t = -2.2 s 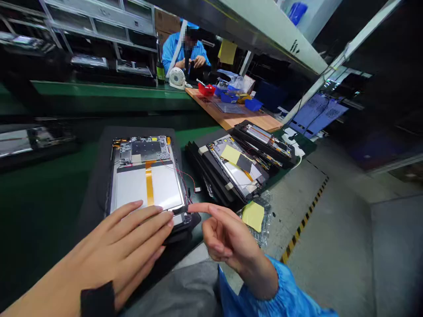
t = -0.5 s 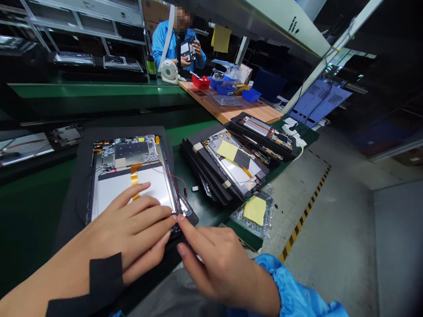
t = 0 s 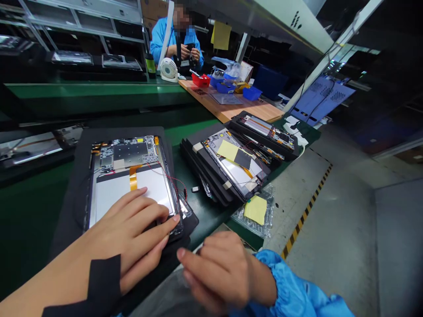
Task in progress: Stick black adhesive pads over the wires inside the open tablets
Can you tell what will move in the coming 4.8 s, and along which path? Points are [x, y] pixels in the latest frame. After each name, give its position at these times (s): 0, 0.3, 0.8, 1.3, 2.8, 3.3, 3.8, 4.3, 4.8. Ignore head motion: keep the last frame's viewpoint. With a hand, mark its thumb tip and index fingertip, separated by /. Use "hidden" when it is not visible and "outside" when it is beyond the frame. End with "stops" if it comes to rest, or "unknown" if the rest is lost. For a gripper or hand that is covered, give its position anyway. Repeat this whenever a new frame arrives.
black adhesive pad: hidden hidden hidden hidden [131, 245] [140, 253] [146, 239] [158, 233] [192, 173]
left hand: [158, 230]/[180, 225] [153, 235]/[177, 228] [153, 233]/[176, 222] [159, 228]/[180, 217] [157, 228]/[179, 217] [159, 237]/[167, 224] [135, 259]/[138, 254] [150, 252]/[147, 258] [168, 171]/[172, 168]
right hand: [181, 278]/[173, 252] [204, 254]/[190, 243] [180, 239]/[172, 215] [188, 250]/[180, 215] [196, 236]/[184, 230] [124, 273]/[139, 279] [146, 259]/[149, 242] [160, 232]/[173, 225] [189, 183]/[190, 173]

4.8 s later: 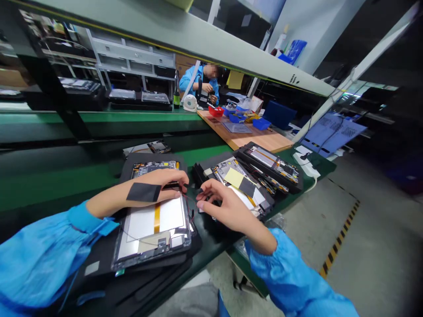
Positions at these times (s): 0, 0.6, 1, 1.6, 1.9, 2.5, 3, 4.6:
open tablet on black foam sheet: [155, 208] [155, 208] [155, 208] [155, 208] [155, 208] [155, 208] [155, 208] [153, 176]
black adhesive pad: [200, 196] [186, 215] [184, 217] [185, 199] [182, 195] [181, 197] [181, 197] hidden
black adhesive pad: hidden hidden hidden hidden hidden hidden [198, 156] [76, 162]
left hand: [181, 192]/[184, 190] [182, 174]/[190, 182] [177, 184]/[195, 179] [177, 190]/[196, 183] [178, 186]/[201, 178] [177, 184]/[200, 160] [178, 185]/[197, 160] [92, 179]/[78, 162]
right hand: [197, 205]/[199, 196] [185, 226]/[183, 206] [178, 241]/[183, 214] [188, 203]/[187, 205] [185, 197]/[183, 201] [182, 196]/[180, 197] [178, 217]/[180, 197] [168, 171]/[175, 162]

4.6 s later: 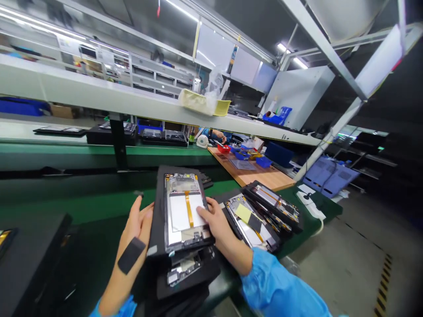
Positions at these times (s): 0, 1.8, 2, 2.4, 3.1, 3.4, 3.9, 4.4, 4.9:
open tablet on black foam sheet: [185, 208] [167, 158] stops
open tablet on black foam sheet: [206, 180] [202, 153] [205, 190] [184, 219] [184, 213] stops
black adhesive pad: [139, 194] [149, 182] [141, 179] [155, 204] [211, 229] [202, 227] [198, 225] [200, 229] [207, 226]
left hand: [149, 207]/[136, 193] [153, 185]/[149, 184] [145, 185]/[142, 180] [156, 219]/[154, 207] [195, 245]/[210, 237] [185, 235]/[200, 233] [184, 238]/[197, 232] [181, 238]/[196, 232] [190, 241]/[205, 233]
right hand: [195, 205]/[198, 198] [207, 146]/[207, 149] [208, 174]/[203, 167] [186, 197]/[180, 187] [221, 220]/[219, 221] [214, 236]/[209, 234] [208, 244]/[199, 242] [206, 246]/[199, 243] [212, 234]/[208, 222]

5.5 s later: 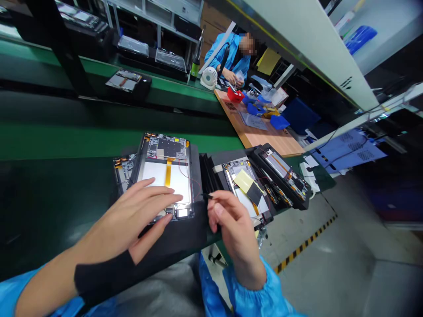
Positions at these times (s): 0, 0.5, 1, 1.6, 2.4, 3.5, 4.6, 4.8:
black adhesive pad: [206, 195] [187, 201] [188, 200] [196, 197] [191, 202] [187, 208] stops
left hand: [165, 211]/[180, 197] [167, 212]/[174, 212] [173, 202]/[172, 209] [165, 208]/[179, 211] [159, 212]/[182, 219] [172, 216]/[180, 217] [167, 209]/[180, 213] [169, 208]/[183, 213]
right hand: [215, 204]/[209, 199] [209, 202]/[192, 204] [208, 202]/[192, 204] [214, 199]/[196, 202] [205, 199]/[187, 206] [190, 207]/[190, 209] [196, 218]/[189, 203] [186, 230]/[183, 212]

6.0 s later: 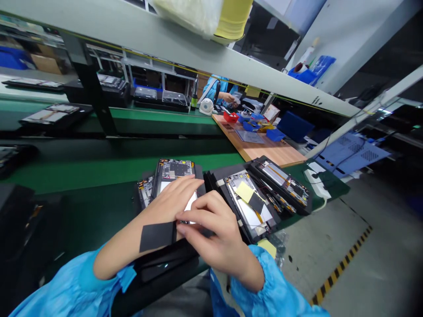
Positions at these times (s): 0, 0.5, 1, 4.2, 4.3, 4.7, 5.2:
black adhesive pad: [174, 232] [178, 229] [202, 218] [197, 188] stops
left hand: [193, 214]/[203, 183] [194, 207]/[200, 178] [197, 218]/[198, 186] [187, 184]/[190, 194] unknown
right hand: [180, 223]/[173, 220] [183, 238]/[175, 235] [206, 215]/[202, 218] [201, 194]/[192, 188] [200, 195]/[192, 188] [199, 198]/[192, 196] [191, 211]/[192, 193]

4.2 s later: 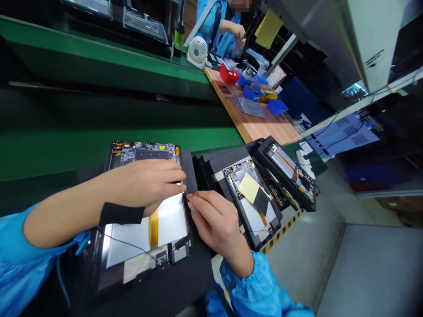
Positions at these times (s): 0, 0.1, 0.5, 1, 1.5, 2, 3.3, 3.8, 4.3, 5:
open tablet on black foam sheet: [147, 206] [147, 206] [147, 206] [147, 206] [147, 206] [142, 228] [137, 54] [99, 61] stops
black adhesive pad: hidden hidden hidden hidden hidden hidden hidden [75, 294] outside [185, 252]
right hand: [193, 207]/[179, 197] [192, 207]/[178, 198] [190, 213]/[179, 207] [177, 244]/[179, 205] [171, 229]/[179, 188] [185, 222]/[190, 187] [135, 33]/[142, 42] unknown

